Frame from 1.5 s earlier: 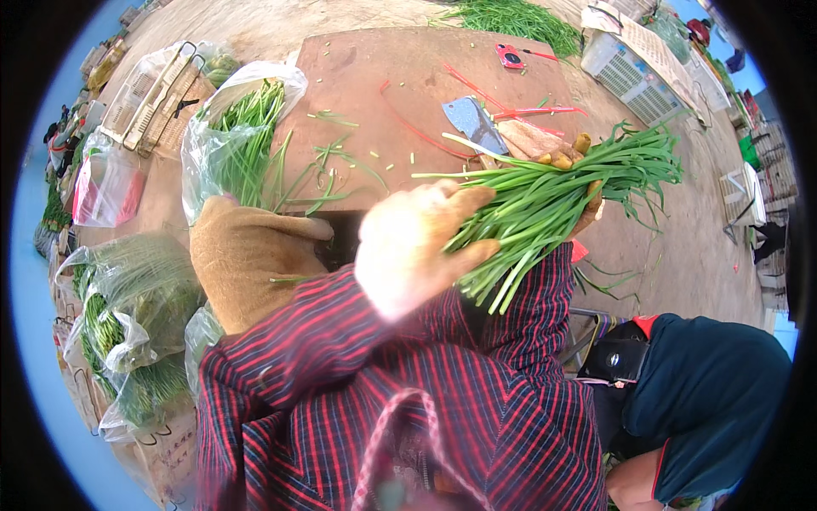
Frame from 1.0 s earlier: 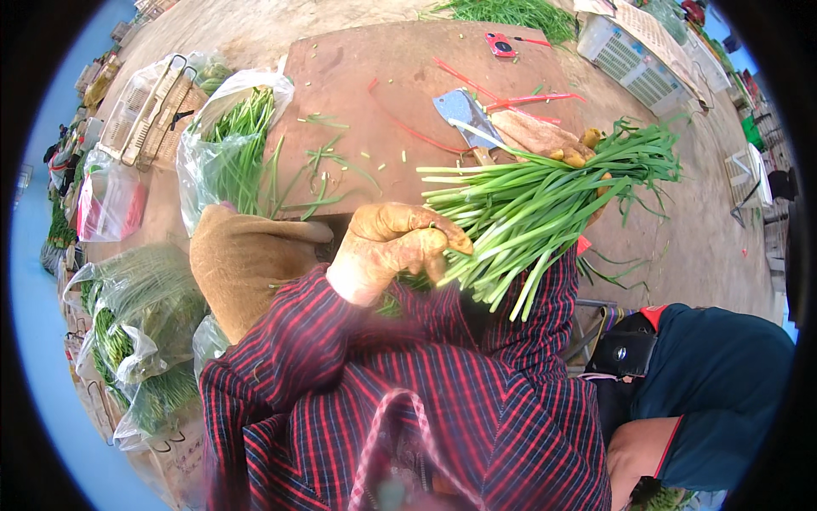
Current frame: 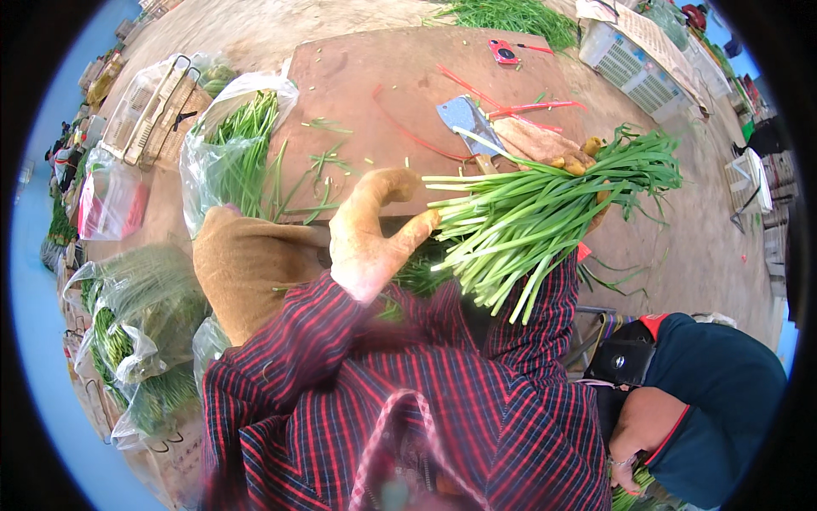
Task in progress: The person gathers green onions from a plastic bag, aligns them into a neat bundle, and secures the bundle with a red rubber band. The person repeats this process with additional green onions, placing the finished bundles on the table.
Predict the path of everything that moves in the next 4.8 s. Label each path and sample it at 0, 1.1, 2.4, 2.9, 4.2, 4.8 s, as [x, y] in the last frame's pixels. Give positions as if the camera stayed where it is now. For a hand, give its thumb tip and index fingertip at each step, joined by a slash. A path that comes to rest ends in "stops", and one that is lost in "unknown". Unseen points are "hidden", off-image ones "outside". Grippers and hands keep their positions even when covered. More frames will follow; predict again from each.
bunch of green onions: [555, 204] [562, 207] [554, 216] [581, 202] [535, 204] [551, 210]
left hand: [434, 222]/[418, 191] [482, 221]/[505, 210] [367, 275]/[371, 272] [351, 256]/[345, 209] [454, 196]/[459, 190] [447, 256]/[448, 231]
right hand: [607, 186]/[591, 138] [607, 193]/[592, 146] [608, 193]/[594, 146] [613, 201]/[598, 152] [583, 185]/[565, 148] [603, 200]/[588, 167]

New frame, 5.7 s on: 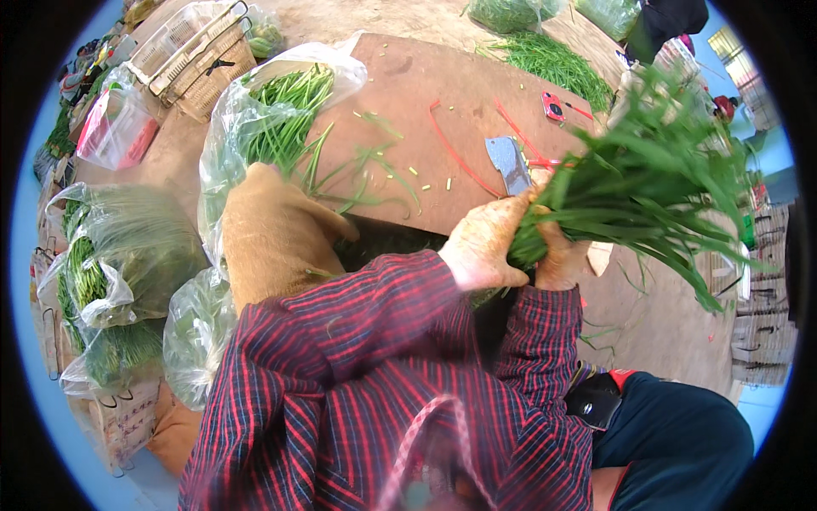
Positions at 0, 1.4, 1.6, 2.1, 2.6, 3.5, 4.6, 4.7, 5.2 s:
bunch of green onions: [600, 185] [583, 211] [584, 205] [579, 200] [499, 143] [445, 129] stops
red tie band: [453, 153] [453, 153] [453, 153] [452, 148] [432, 151] [396, 132] [468, 178] stops
left hand: [526, 276]/[535, 189] [447, 128]/[456, 111] [427, 140]/[441, 135] [419, 144]/[421, 149] [418, 160]/[417, 158] [408, 159]/[409, 148] [385, 125]/[379, 108] [388, 126]/[385, 114] [380, 150]/[381, 153]
right hand: [537, 205]/[561, 185] [629, 212]/[615, 170] [628, 209]/[615, 168] [622, 205]/[608, 164] [522, 121]/[513, 118] [488, 169]/[497, 163] [476, 193]/[486, 191] [477, 193]/[485, 192] [488, 183]/[493, 185]

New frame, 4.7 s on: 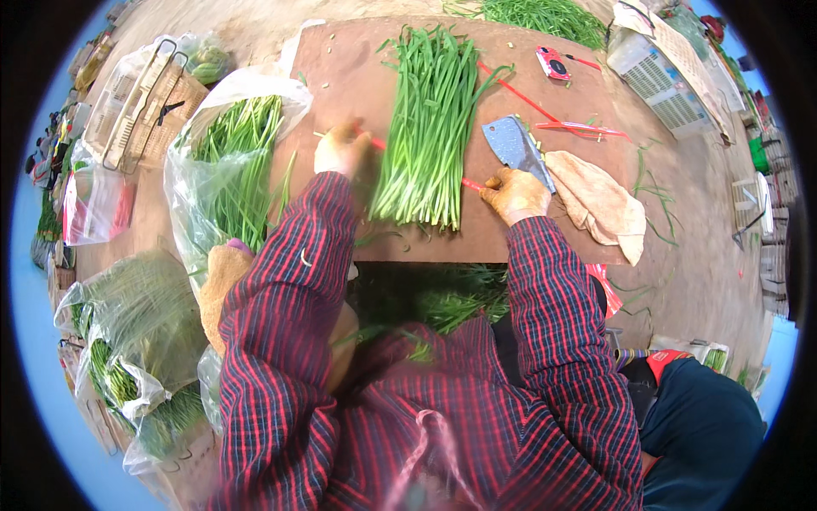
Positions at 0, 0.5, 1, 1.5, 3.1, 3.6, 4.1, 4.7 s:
clear plastic bag of green onions: [230, 160] [230, 160] [230, 160] [230, 160] [230, 160] [230, 160] [230, 160] [257, 177]
left hand: [361, 134]/[353, 120] [359, 165]/[362, 167] [440, 166]/[464, 150] [452, 170]/[465, 153] [408, 185]/[404, 155] [368, 205]/[356, 156] [296, 133]/[292, 117] [215, 153]/[208, 151]
right hand: [483, 193]/[493, 186] [494, 177]/[501, 177] [431, 219]/[444, 202] [429, 294]/[436, 285] [476, 190]/[484, 170] unknown

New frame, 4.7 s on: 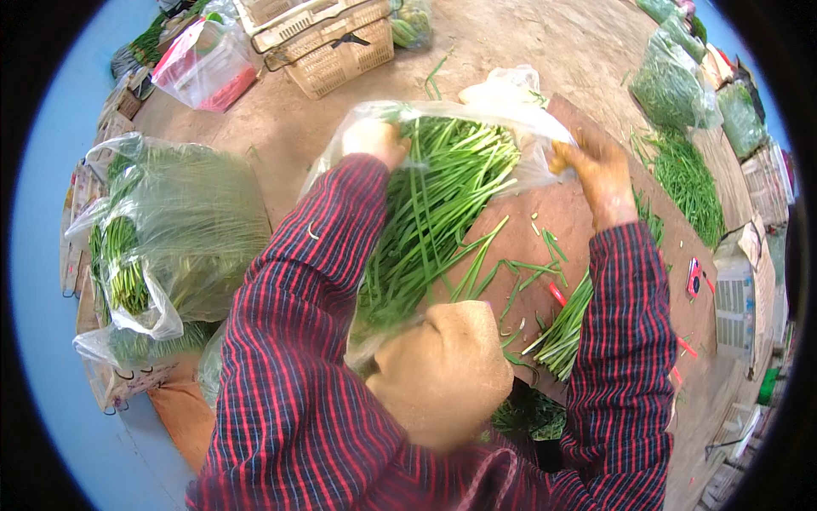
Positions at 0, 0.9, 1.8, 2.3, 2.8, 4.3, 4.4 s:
clear plastic bag of green onions: [428, 198] [418, 180] [420, 175] [416, 172] [416, 173] [424, 204] [424, 204]
left hand: [408, 143]/[396, 131] [491, 185]/[460, 125] [494, 171]/[472, 130] [490, 166]/[471, 134] [497, 172]/[472, 133] [449, 177]/[433, 132] [456, 201]/[431, 130]
right hand: [554, 144]/[555, 135] [573, 116]/[565, 110] [572, 120]/[562, 113] [573, 122]/[564, 111] [574, 117]/[560, 111] [469, 161]/[466, 138] [463, 163]/[459, 142]

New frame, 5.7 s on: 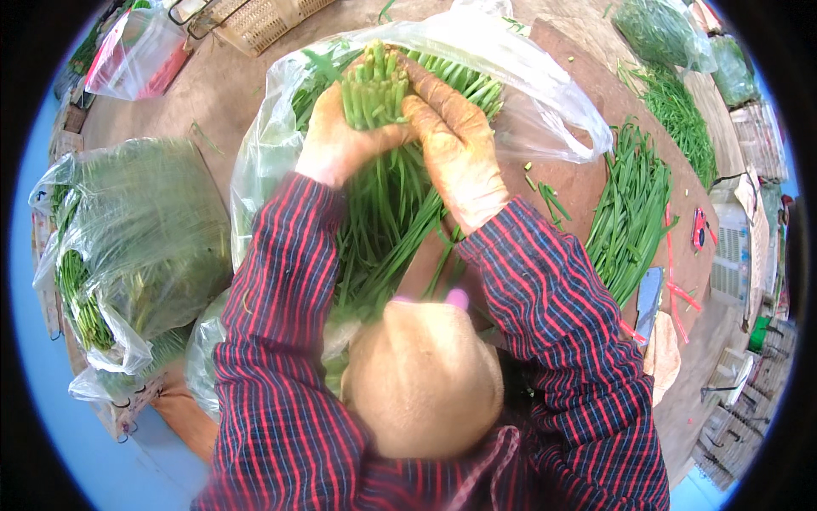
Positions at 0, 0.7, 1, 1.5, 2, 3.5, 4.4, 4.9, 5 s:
bunch of green onions: [383, 160] [373, 151] [334, 156] [335, 167] [356, 171] hidden outside [572, 465] [563, 456]
left hand: [416, 125]/[388, 72] [392, 114]/[376, 66] [318, 136]/[311, 72] [346, 131]/[334, 74] [365, 129]/[358, 73] unknown
right hand: [406, 100]/[396, 62] [405, 66]/[409, 48] [429, 56]/[434, 53] [372, 128]/[356, 92] [382, 97]/[363, 79] [648, 449]/[704, 381] [553, 510]/[598, 483] [606, 460]/[608, 430] [549, 464]/[593, 402]

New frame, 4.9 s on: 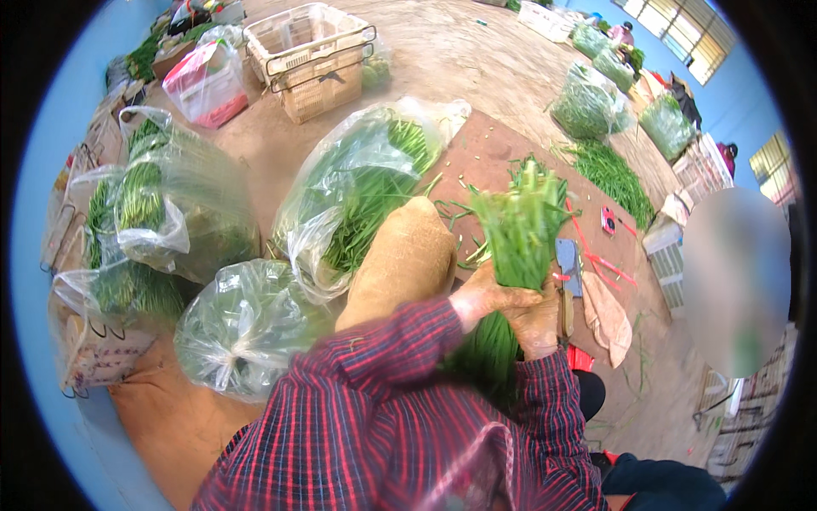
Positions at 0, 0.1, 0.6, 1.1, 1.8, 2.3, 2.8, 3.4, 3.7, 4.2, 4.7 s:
bunch of green onions: [511, 281] [499, 272] [478, 229] [511, 201] [612, 298] [690, 290] [624, 265] [641, 265] [636, 266] [617, 283] [495, 194]
left hand: [532, 304]/[532, 252] [513, 291]/[516, 246] [495, 248]/[502, 213] [465, 126]/[478, 121] [586, 270]/[593, 238] [574, 359]/[583, 345] [609, 276]/[623, 255] [604, 220]/[599, 192] [611, 232]/[613, 207] [654, 274]/[649, 239] [518, 123]/[518, 124]
right hand: [537, 275]/[524, 252] [490, 276]/[506, 242] [468, 270]/[520, 209] [495, 374]/[512, 353] [655, 320]/[647, 300] [699, 266]/[708, 251] [615, 279]/[627, 245] [651, 243]/[654, 227] [649, 246]/[648, 228] [668, 203]/[666, 170] [492, 316]/[516, 270]

